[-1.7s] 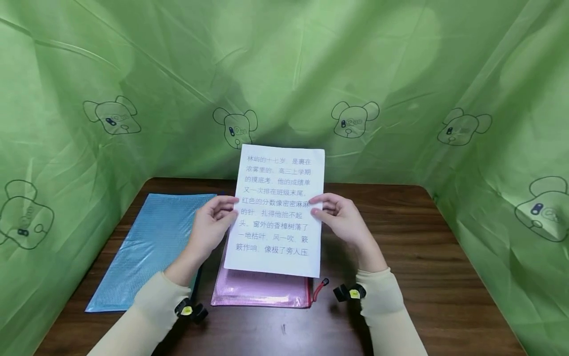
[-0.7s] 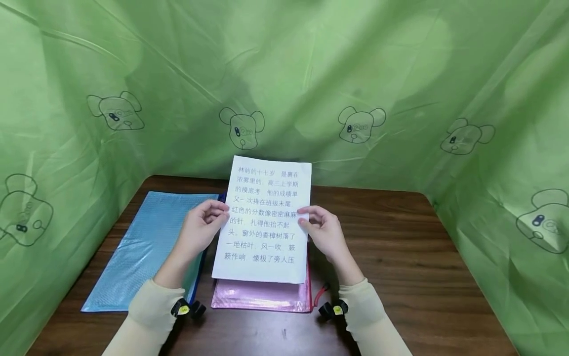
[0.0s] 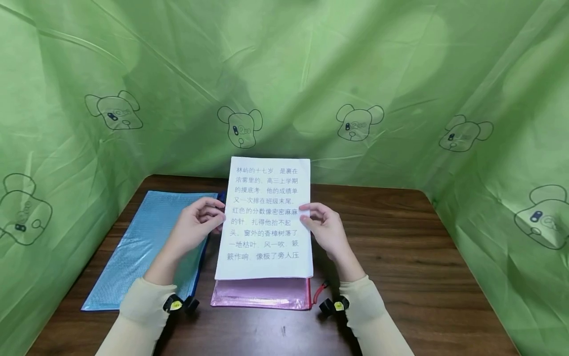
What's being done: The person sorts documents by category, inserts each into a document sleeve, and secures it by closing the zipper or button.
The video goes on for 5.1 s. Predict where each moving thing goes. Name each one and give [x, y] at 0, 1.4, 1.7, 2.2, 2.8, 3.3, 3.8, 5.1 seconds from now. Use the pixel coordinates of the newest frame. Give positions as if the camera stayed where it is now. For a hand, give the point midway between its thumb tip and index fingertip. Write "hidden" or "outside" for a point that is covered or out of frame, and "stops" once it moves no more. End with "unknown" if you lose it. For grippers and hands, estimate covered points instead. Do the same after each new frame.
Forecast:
white sheets with Chinese text: [267, 218] [284, 219] [284, 220] [285, 219] [285, 220] [285, 224] [284, 234] [275, 244]
blue zipper document sleeve: [155, 247] [155, 247] [155, 247] [158, 244] [168, 241] [184, 245] [190, 247] [192, 247]
left hand: [221, 212] [201, 233] [202, 231] [199, 222] [200, 213] [215, 220] [222, 224] [226, 226]
right hand: [299, 214] [314, 213] [315, 214] [315, 214] [316, 214] [316, 217] [313, 220] [301, 225]

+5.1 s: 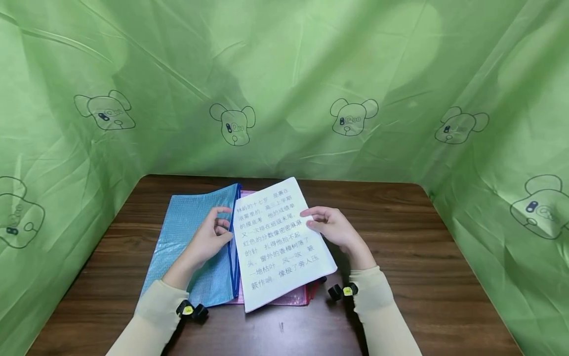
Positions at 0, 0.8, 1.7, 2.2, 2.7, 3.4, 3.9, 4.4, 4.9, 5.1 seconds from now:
white sheets with Chinese text: [277, 240] [275, 232] [268, 232] [266, 233] [267, 233] [259, 231] [253, 234] [246, 236] [239, 239] [237, 240]
blue zipper document sleeve: [195, 245] [194, 246] [194, 246] [194, 246] [194, 245] [196, 246] [198, 245] [201, 244] [206, 245] [207, 245]
left hand: [227, 223] [230, 225] [229, 224] [230, 225] [231, 227] [230, 225] [231, 224] [234, 224] [238, 225] [239, 225]
right hand: [303, 221] [300, 216] [294, 215] [291, 216] [293, 216] [285, 217] [282, 220] [274, 223] [268, 227] [265, 229]

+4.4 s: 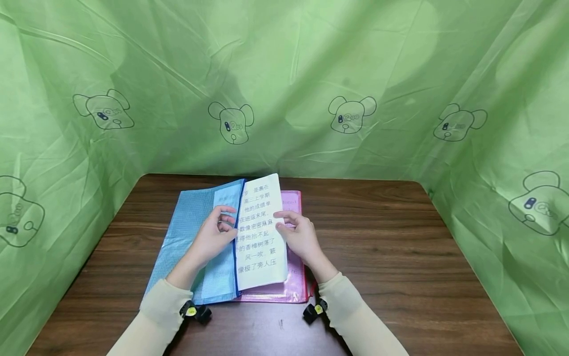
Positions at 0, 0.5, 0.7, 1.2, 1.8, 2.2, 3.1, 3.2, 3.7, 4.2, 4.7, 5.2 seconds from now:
white sheets with Chinese text: [244, 234] [238, 238] [236, 238] [235, 238] [235, 239] [233, 240] [225, 241] [225, 242] [225, 244] [225, 245] [222, 247] [217, 250]
blue zipper document sleeve: [200, 242] [205, 243] [206, 243] [206, 244] [205, 243] [208, 243] [214, 242] [215, 243] [222, 245] [222, 245] [218, 246] [214, 249]
left hand: [233, 222] [237, 223] [238, 224] [238, 223] [239, 223] [240, 224] [246, 227] [248, 228] [254, 230] [253, 230] [252, 232] [252, 236]
right hand: [273, 222] [266, 225] [263, 227] [270, 222] [270, 222] [269, 222] [261, 229] [261, 229] [258, 231] [259, 232] [275, 225] [284, 222]

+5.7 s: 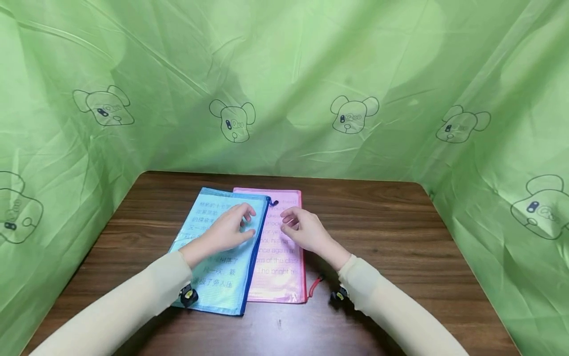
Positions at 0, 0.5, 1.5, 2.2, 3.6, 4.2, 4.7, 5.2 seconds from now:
left hand: [253, 225] [255, 207] [262, 197] [262, 191] [260, 191] [259, 190] [255, 187] [251, 182]
right hand: [280, 223] [282, 213] [270, 195] [267, 197] [269, 198] [266, 199] [262, 207] [259, 217]

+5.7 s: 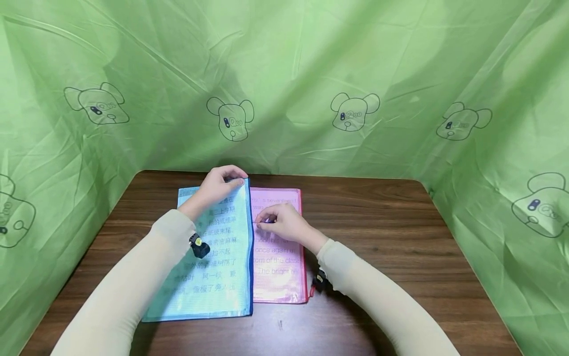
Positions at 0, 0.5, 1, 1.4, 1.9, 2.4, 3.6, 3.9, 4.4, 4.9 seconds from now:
left hand: [241, 178] [239, 177] [236, 176] [228, 173] [219, 169] [216, 167] [202, 165] stops
right hand: [255, 226] [255, 230] [254, 235] [254, 240] [253, 245] [254, 247] [261, 263] [263, 267] [267, 271] [270, 277]

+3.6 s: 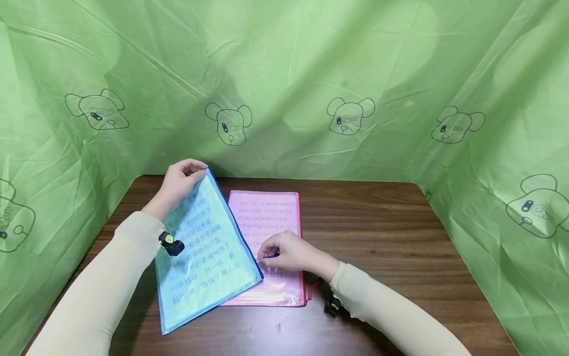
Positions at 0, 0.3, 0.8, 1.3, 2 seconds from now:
white sheets with Chinese text: [201, 247] [200, 246] [199, 246] [200, 247] [187, 248]
blue zipper document sleeve: [197, 248] [196, 247] [197, 247] [197, 248] [183, 248]
right hand: [259, 265] [261, 269] [265, 273] [268, 279] [280, 273]

